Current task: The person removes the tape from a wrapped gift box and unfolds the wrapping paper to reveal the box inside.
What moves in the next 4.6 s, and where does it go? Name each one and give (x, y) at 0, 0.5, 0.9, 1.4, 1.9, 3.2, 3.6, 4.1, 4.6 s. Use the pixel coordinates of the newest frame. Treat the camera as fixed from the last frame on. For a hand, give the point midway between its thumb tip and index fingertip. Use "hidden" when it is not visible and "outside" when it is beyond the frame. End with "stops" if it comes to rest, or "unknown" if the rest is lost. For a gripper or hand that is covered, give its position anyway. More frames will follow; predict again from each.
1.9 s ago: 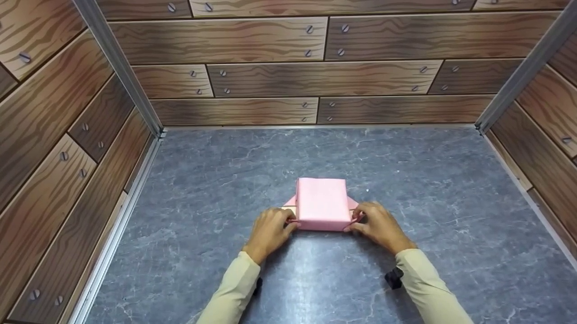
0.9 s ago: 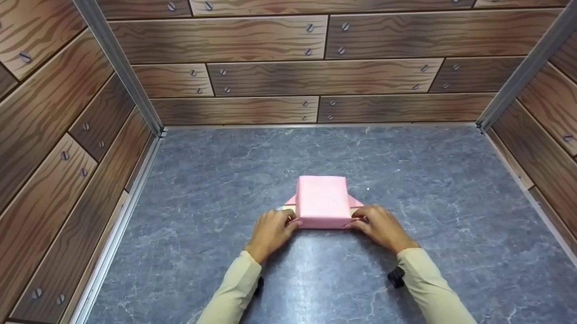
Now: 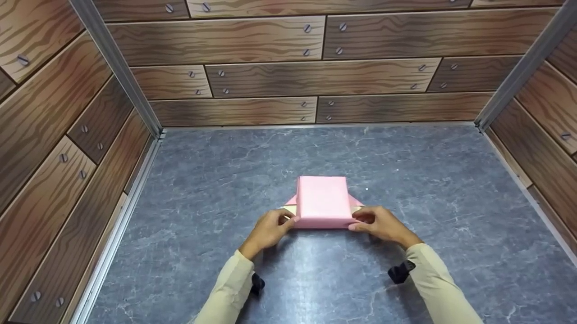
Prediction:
pink and cream wrapping paper: (323, 202) (323, 204) (323, 204) (324, 205) (325, 209) (330, 239) stops
left hand: (307, 221) (302, 224) (301, 225) (300, 227) (301, 228) (307, 248) (306, 248) (307, 246) (307, 216)
right hand: (357, 224) (359, 226) (361, 228) (362, 229) (364, 230) (364, 245) (364, 241) (365, 236) (355, 218)

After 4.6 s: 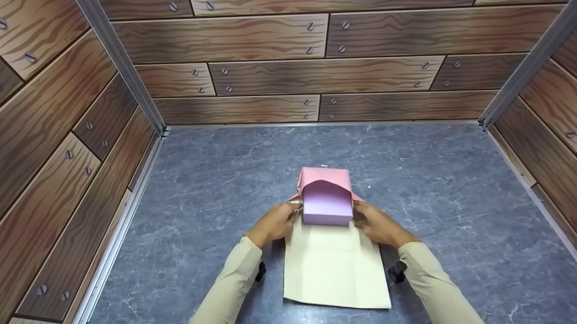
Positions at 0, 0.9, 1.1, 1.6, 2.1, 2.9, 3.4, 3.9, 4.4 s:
left hand: (309, 213) (307, 191) (307, 192) (304, 199) (305, 199) (305, 189) (308, 206) (311, 227) unknown
right hand: (357, 215) (360, 198) (359, 201) (361, 205) (362, 201) (360, 192) (359, 202) (361, 228) (361, 225)

